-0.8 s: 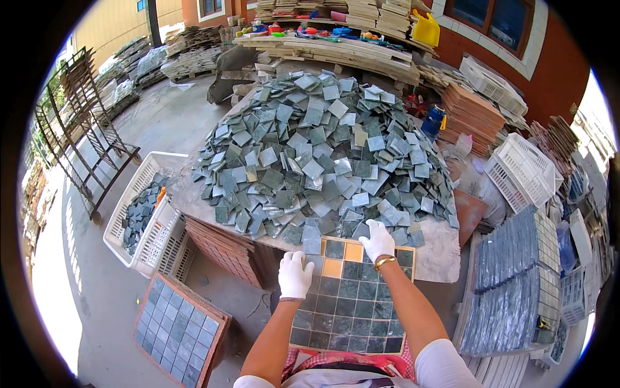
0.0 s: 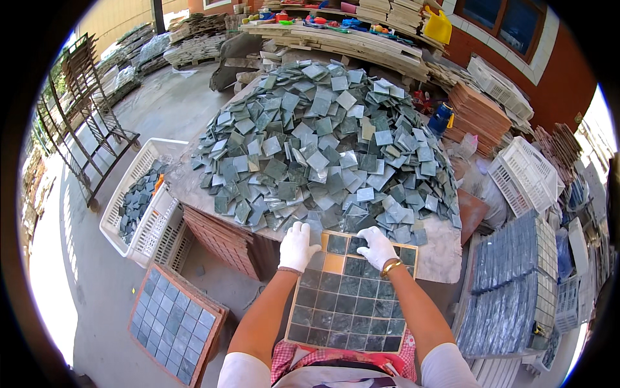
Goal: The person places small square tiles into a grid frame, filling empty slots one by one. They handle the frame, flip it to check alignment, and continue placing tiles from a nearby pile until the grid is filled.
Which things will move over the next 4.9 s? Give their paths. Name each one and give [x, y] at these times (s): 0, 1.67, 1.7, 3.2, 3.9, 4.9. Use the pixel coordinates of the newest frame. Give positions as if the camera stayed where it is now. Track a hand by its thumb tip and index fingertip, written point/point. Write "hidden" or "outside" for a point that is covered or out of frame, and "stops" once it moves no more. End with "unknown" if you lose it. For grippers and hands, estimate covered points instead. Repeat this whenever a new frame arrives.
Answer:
light blue-grey square tile: [313, 231] [296, 305] [296, 305] [294, 308] [295, 310] [302, 307]
grey-green square tile: [357, 245] [316, 258] stops
left hand: [317, 247]/[308, 231] [285, 300]/[289, 299] [285, 300]/[289, 298] [282, 305]/[285, 302] [283, 305]/[287, 303] [289, 303]/[293, 300]
right hand: [359, 250]/[360, 237] [320, 263]/[326, 253] [320, 262]/[326, 252] [326, 230]/[325, 222] [329, 236]/[324, 227] [337, 244]/[339, 231]

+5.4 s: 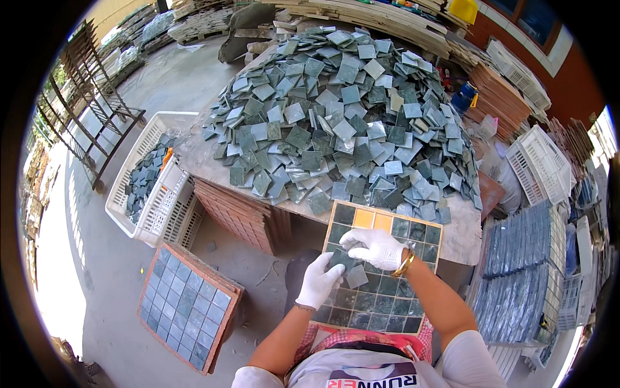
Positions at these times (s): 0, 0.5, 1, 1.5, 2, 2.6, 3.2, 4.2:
light blue-grey square tile: [356, 276] [348, 275] [369, 223] [361, 220] stops
green stone square tile: hidden hidden hidden hidden hidden hidden [399, 175] [380, 225]
left hand: [342, 268]/[342, 258] [146, 202]/[139, 194] [234, 277]/[241, 273] [332, 278]/[336, 260] [358, 241]/[353, 213] [370, 261]/[360, 231] [376, 260]/[363, 231] [369, 274]/[360, 244]
right hand: [351, 256]/[348, 244] [355, 282]/[350, 268] [376, 217]/[370, 214] [364, 223]/[363, 209] [364, 246]/[367, 246] [394, 183]/[397, 174] [404, 172]/[399, 165] [402, 213]/[414, 196]

